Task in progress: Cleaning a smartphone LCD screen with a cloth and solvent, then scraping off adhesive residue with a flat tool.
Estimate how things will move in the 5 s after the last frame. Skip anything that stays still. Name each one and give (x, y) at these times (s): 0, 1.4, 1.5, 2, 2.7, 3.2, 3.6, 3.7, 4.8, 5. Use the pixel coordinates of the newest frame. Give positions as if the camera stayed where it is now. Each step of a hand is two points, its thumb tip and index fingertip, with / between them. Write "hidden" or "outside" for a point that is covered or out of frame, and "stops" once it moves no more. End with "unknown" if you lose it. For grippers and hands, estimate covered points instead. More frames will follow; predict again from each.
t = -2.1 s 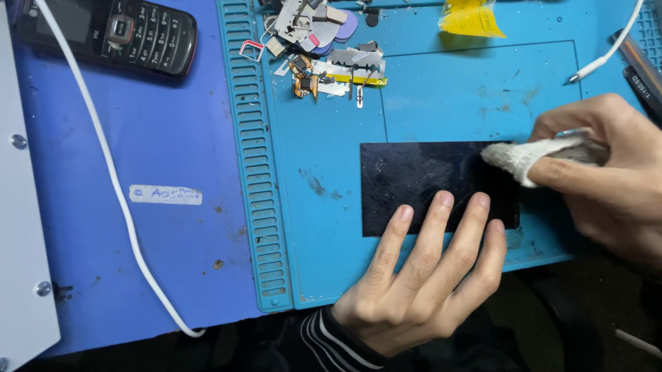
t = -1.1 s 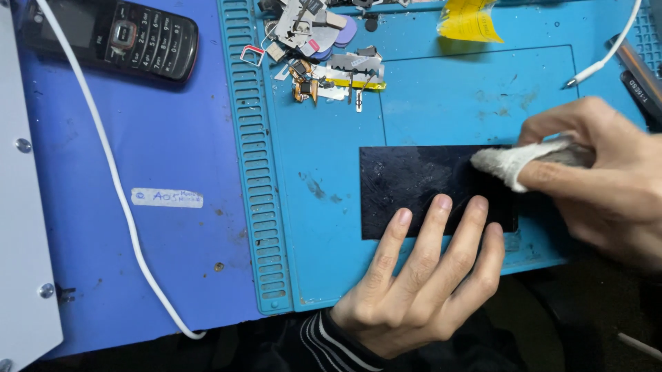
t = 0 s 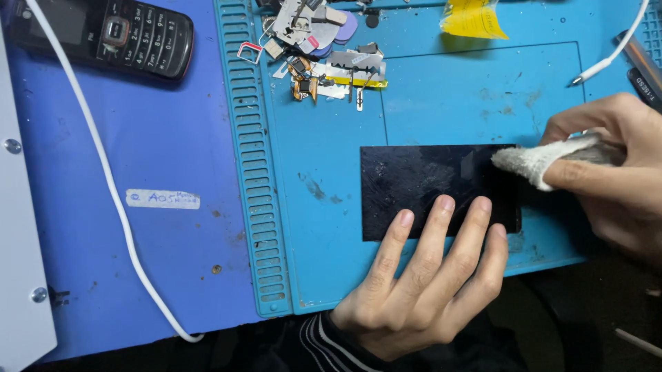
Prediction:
white cleaning cloth: (540, 160) (499, 168) (524, 174) (522, 169) (484, 162) (492, 159) (500, 165) (506, 165) (465, 155) (467, 159)
left hand: (487, 239)/(493, 220) (479, 249)/(492, 217) (482, 245)/(492, 216) (479, 248)/(490, 218) (477, 249)/(489, 219) (477, 253)/(490, 220) (475, 248)/(487, 218) (476, 248)/(487, 219) stops
right hand: (537, 175)/(536, 187) (537, 197)/(503, 182) (529, 192)/(514, 178) (533, 184)/(522, 163) (526, 186)/(495, 168) (524, 187)/(495, 162) (519, 185)/(502, 168) (528, 191)/(501, 172) (524, 180)/(471, 163) (501, 181)/(472, 174)

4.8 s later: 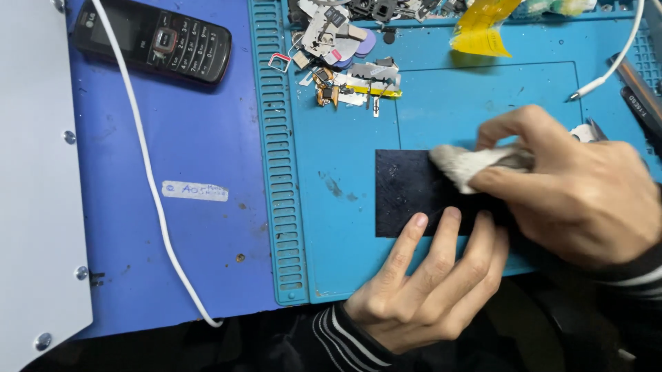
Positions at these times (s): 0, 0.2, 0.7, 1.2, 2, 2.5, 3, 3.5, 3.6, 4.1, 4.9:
white cleaning cloth: (473, 164) (475, 168) (498, 185) (487, 183) (459, 191) (465, 186) (515, 192) (482, 188) (498, 190) (495, 189) (463, 186)
left hand: (485, 255)/(494, 224) (487, 252)/(495, 224) (480, 249)/(488, 223) (477, 248)/(489, 220) (481, 252)/(488, 227) (481, 259)/(481, 235) (478, 255)/(483, 230) (477, 259)/(483, 235) (477, 260)/(481, 237) stops
right hand: (528, 190)/(478, 172) (507, 190)/(479, 182) (530, 213)/(492, 195) (510, 201)/(487, 191) (505, 211)/(468, 203) (506, 203)/(478, 195) (525, 207)/(509, 195) (512, 200)/(490, 197) (525, 212)/(490, 199) (512, 202)/(500, 181) (501, 206)/(480, 185)

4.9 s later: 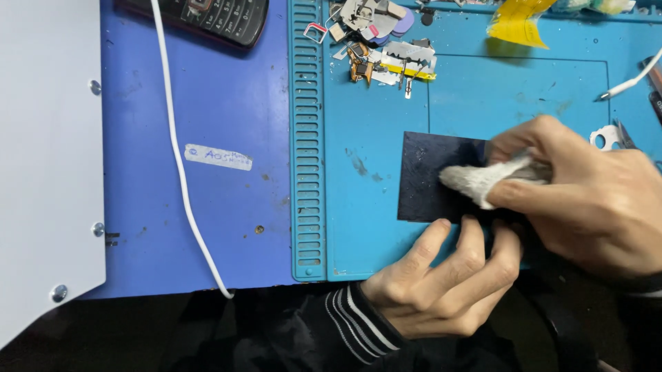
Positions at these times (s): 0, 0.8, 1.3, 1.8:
right hand: (522, 202)/(502, 180) (534, 200)/(495, 188) (526, 192)/(491, 183) (516, 186)/(495, 174)

